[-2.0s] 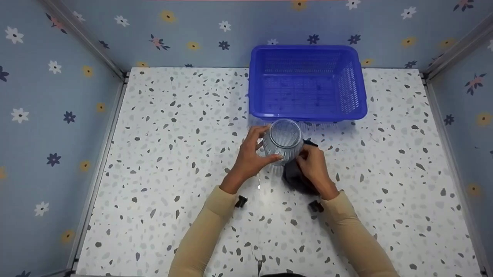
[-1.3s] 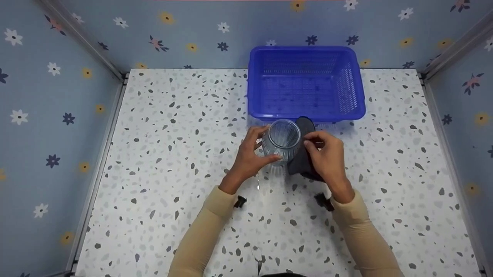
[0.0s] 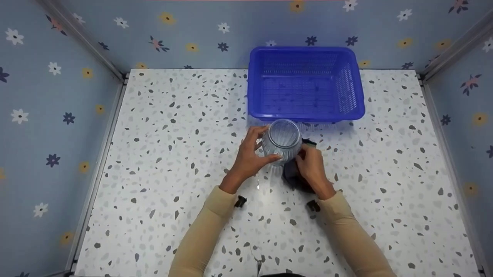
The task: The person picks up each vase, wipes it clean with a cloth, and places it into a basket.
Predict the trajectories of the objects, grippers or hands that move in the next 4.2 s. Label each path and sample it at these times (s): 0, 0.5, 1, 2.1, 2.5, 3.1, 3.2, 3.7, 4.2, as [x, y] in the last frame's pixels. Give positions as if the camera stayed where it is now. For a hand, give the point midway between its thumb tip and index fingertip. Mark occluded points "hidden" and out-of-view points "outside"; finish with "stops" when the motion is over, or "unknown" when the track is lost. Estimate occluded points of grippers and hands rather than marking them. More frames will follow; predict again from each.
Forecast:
dark grey cloth: [296, 170] [297, 166] [303, 151] [306, 153] [304, 158] [299, 170] [298, 171] [302, 162] [304, 152]
right hand: [291, 151] [294, 146] [300, 134] [299, 136] [301, 140] [293, 149] [292, 149] [297, 142] [299, 134]

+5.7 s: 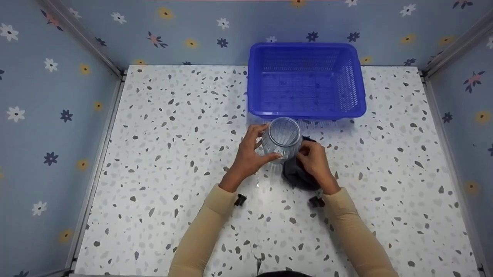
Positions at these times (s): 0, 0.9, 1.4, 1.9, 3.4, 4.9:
dark grey cloth: [297, 170] [304, 150] [302, 154] [297, 170] [305, 155] [305, 158]
right hand: [291, 149] [299, 132] [300, 136] [292, 148] [301, 137] [300, 140]

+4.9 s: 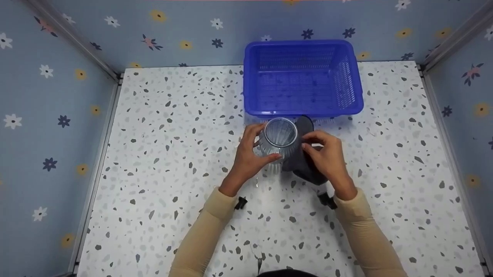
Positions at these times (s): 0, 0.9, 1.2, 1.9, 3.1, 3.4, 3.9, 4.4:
dark grey cloth: [303, 157] [295, 168] [299, 163] [301, 153] [296, 166] [295, 170] [298, 163] [301, 151]
right hand: [297, 138] [289, 149] [294, 143] [295, 133] [292, 147] [290, 150] [293, 143] [296, 132]

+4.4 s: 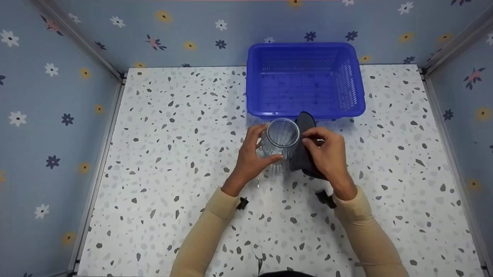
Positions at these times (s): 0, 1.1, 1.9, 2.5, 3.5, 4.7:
dark grey cloth: [303, 152] [304, 154] [298, 167] [303, 159] [304, 154] [298, 170]
right hand: [298, 133] [299, 137] [291, 145] [297, 139] [299, 137] [292, 148]

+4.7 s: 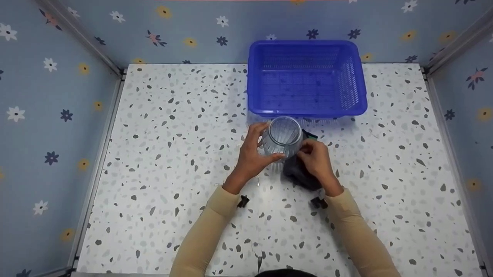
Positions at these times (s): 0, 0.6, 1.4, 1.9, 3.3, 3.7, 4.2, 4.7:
dark grey cloth: [298, 168] [303, 150] [303, 154] [298, 165] [304, 154] [303, 154] [297, 167] [296, 170]
right hand: [293, 147] [300, 133] [300, 137] [294, 146] [299, 131] [299, 134] [295, 146] [292, 149]

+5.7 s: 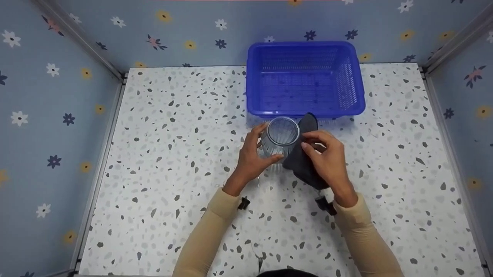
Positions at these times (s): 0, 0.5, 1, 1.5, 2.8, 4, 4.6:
dark grey cloth: [303, 156] [303, 157] [303, 156] [303, 159] [302, 160] [297, 169] [302, 157]
right hand: [296, 136] [298, 137] [297, 136] [297, 136] [297, 141] [292, 149] [298, 137]

